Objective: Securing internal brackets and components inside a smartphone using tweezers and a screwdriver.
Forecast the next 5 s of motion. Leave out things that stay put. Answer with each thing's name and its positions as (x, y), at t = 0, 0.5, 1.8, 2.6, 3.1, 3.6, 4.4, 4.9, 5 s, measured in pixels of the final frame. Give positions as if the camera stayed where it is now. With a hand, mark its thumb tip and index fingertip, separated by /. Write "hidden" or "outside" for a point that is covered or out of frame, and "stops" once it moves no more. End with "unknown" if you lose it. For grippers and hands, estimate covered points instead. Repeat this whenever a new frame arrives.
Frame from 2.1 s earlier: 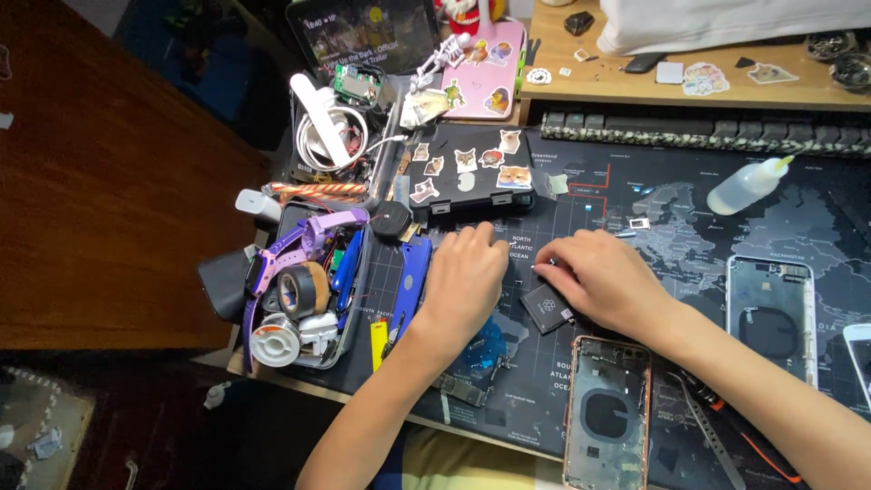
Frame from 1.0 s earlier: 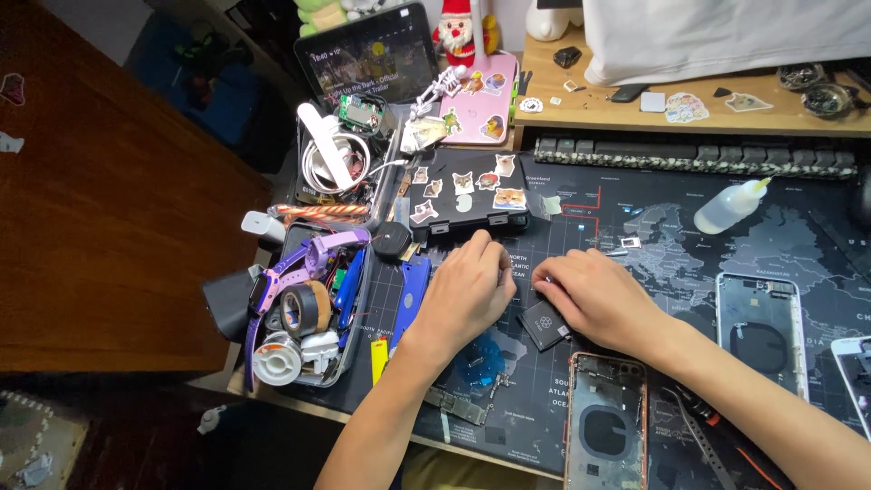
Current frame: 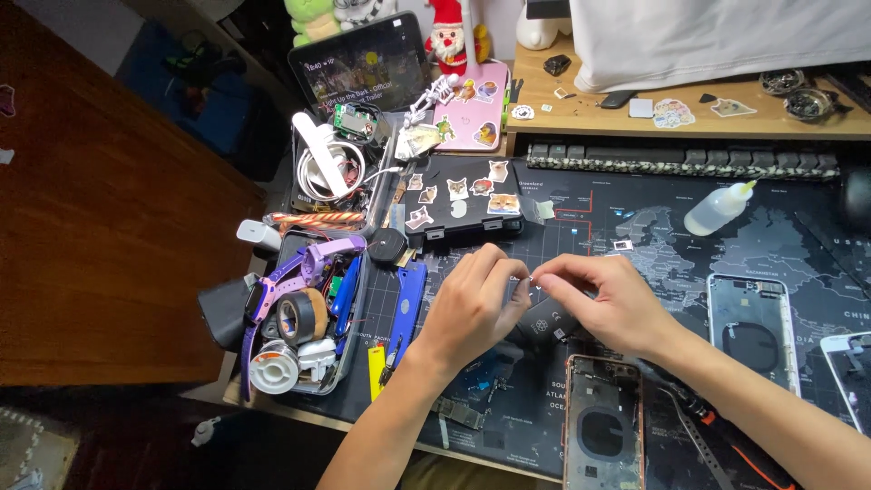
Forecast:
rose-gold phone housing: (603, 430) (603, 430) (603, 430) (603, 430) (603, 430) (603, 430) (604, 427) (616, 462) (615, 462)
left hand: (518, 279)/(524, 278) (524, 282)/(532, 279) (490, 275)/(493, 272) (485, 282)/(486, 280) (515, 287)/(518, 282) (611, 475)/(595, 433) (613, 458)/(615, 432) (631, 482)/(620, 456) (629, 481)/(618, 455)
right hand: (544, 277)/(528, 285) (543, 288)/(537, 287) (540, 278)/(533, 271) (523, 293)/(528, 293) (552, 273)/(559, 272) (775, 438)/(751, 473) outside outside outside

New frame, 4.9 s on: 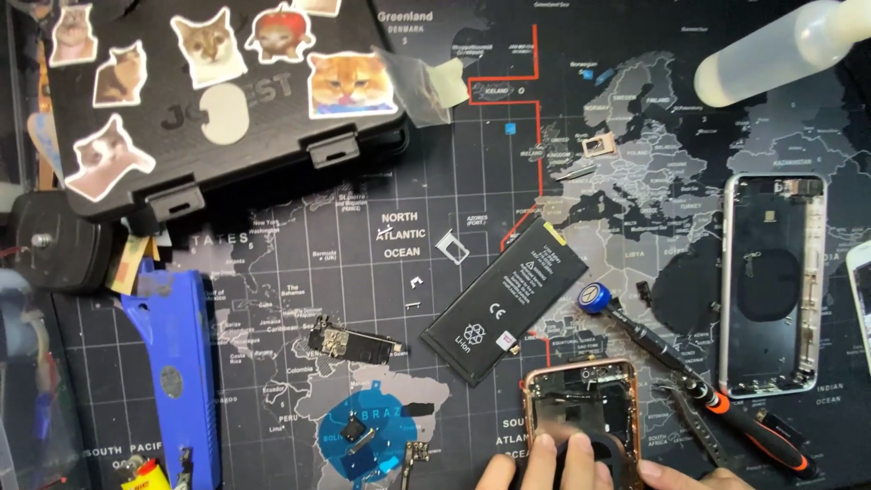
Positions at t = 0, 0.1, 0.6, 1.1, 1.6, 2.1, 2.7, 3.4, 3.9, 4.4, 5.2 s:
rose-gold phone housing: (582, 452) (580, 450) (571, 451) (608, 472) outside (565, 484) outside outside outside outside outside
left hand: (604, 473)/(585, 440) (600, 470)/(582, 438) (597, 477)/(588, 459) outside/(624, 479) (659, 488)/(607, 475) (608, 487)/(601, 458) (612, 467)/(603, 444) (621, 480)/(613, 460) (647, 487)/(629, 459) outside outside
right hand: outside/(760, 455) outside/(754, 451) outside/(624, 447) (646, 489)/outside outside outside outside outside outside outside outside

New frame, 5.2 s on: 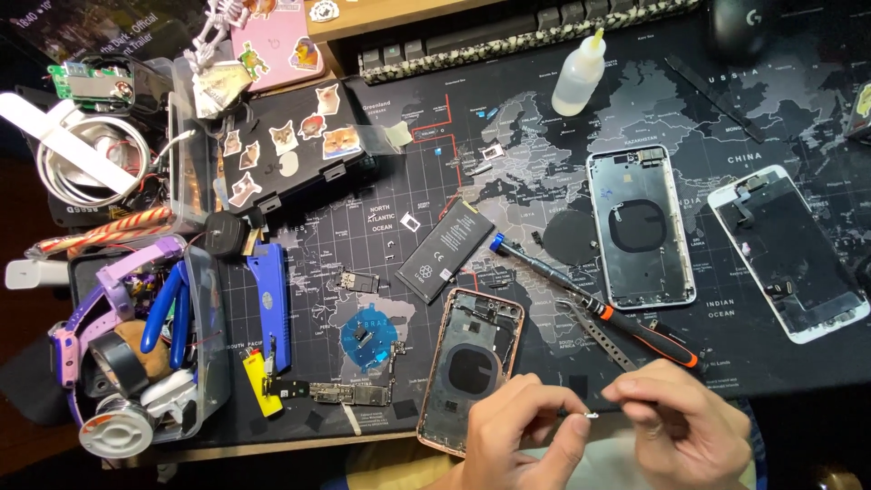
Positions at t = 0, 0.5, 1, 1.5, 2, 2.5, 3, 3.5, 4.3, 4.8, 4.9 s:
curved metal tweezers: (602, 338) (602, 338) (602, 348) (600, 348) (622, 323) (481, 255) (451, 240) (424, 210) (438, 239) (479, 256) (501, 261)
thin silver metal clip: (372, 219) (372, 219) hidden hidden hidden hidden hidden hidden hidden hidden (445, 282)
left hand: (582, 416)/(581, 418) (522, 425)/(524, 419) (515, 364)/(519, 389) (528, 355)/(526, 366) (470, 361)/(466, 369) (363, 328)/(357, 330) (313, 314)/(313, 317) (308, 314)/(312, 316) (317, 316)/(319, 318) (330, 314)/(330, 314) (335, 314)/(334, 313)
right hand: (633, 402)/(622, 383) (602, 366)/(602, 353) (594, 356)/(596, 336) (612, 352)/(600, 334) (615, 329)/(597, 310) (450, 263)/(438, 242) (406, 234)/(395, 221) (386, 214)/(384, 209) (401, 229)/(405, 228) (440, 260)/(446, 280) (447, 274)/(464, 295)

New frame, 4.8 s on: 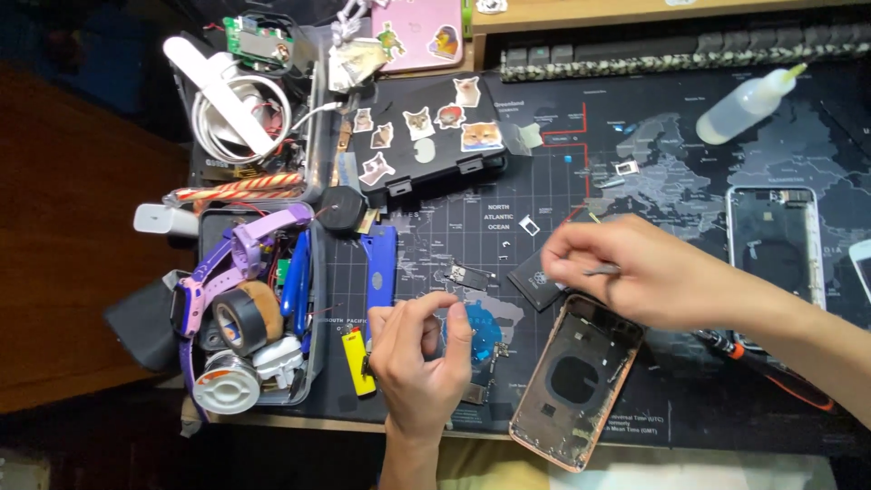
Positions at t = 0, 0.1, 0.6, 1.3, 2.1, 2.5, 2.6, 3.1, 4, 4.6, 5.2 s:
rose-gold phone housing: (577, 381) (577, 381) (577, 381) (583, 371) (578, 370) (581, 366) (580, 365) (581, 361) (596, 376) (603, 372) (602, 370)
curved metal tweezers: (606, 269) (625, 279) (657, 293) (710, 443) (692, 434) (687, 426) (690, 433) (746, 438) (707, 406) (689, 415) (678, 419)
thin silver metal clip: hidden (564, 290) (597, 303) (660, 385) (644, 376) (641, 369) (643, 374) hidden hidden hidden hidden
left hand: (458, 306)/(456, 306) (461, 306)/(459, 305) (466, 308)/(466, 307) (629, 383)/(615, 370) (622, 368)/(613, 362) (610, 360)/(604, 360) (605, 358)/(602, 358) (635, 394)/(587, 345) (599, 386)/(598, 352) (608, 373)/(599, 347) (602, 361)/(597, 342)
right hand: (569, 268)/(572, 289) (570, 283)/(582, 306) (604, 300)/(612, 322) (671, 390)/(672, 381) (656, 381)/(655, 373) (654, 375)/(652, 366) (658, 381)/(658, 370) (755, 438)/(737, 411) (727, 432)/(711, 432) (678, 417)/(703, 440) (671, 433)/(680, 436)

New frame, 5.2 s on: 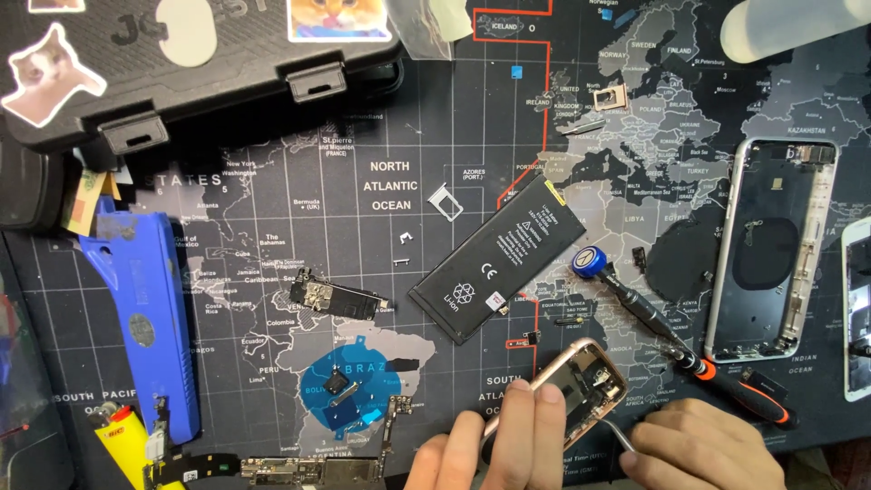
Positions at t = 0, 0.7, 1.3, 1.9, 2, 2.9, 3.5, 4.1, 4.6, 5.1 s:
curved metal tweezers: (626, 444) (636, 434) (695, 466) (724, 465) (724, 466) (742, 460) (699, 414) outside (631, 468) (629, 461)
left hand: (554, 407)/(552, 390) (559, 412)/(559, 396) (574, 421)/(563, 394) (564, 404)/(558, 391) (562, 403)/(558, 391) (574, 410)/(568, 392) (575, 421)/(575, 395) (549, 445)/(562, 387) stops
right hand: (618, 464)/(628, 465) (653, 476)/(632, 443) (656, 462)/(630, 441) (672, 459)/(641, 434) (670, 464)/(643, 437) (681, 468)/(644, 436) (639, 427)/(627, 417) outside/(638, 459) outside/(622, 471) outside/(622, 469)

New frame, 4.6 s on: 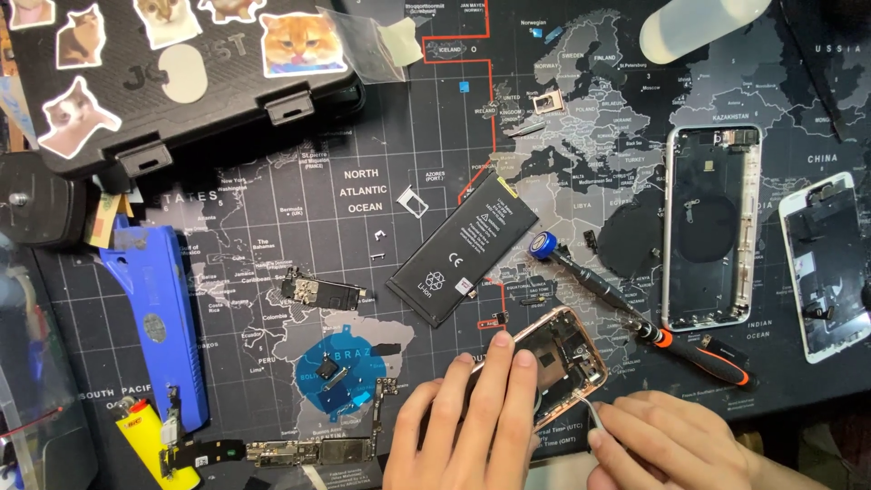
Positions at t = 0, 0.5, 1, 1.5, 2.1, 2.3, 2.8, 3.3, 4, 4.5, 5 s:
curved metal tweezers: (606, 433) (601, 424) (594, 434) (593, 432) (594, 430) (597, 433) (601, 435) (607, 438) (607, 414) (617, 431) (632, 447)
left hand: (525, 406)/(528, 356) (524, 407)/(527, 358) (527, 406)/(525, 357) (540, 397)/(546, 383) (524, 393)/(517, 365) (526, 394)/(520, 385) (536, 401)/(538, 408) (535, 400)/(526, 401) (526, 401)/(534, 409) (522, 395)/(513, 359) (547, 410)/(538, 415)
right hand: (591, 480)/(598, 437) (594, 481)/(596, 432) (581, 482)/(589, 441) (586, 489)/(590, 443) (584, 484)/(589, 439) (584, 483)/(588, 441) (589, 482)/(593, 435) (598, 487)/(597, 439) (613, 468)/(608, 422) (626, 447)/(616, 431) (635, 459)/(625, 435)

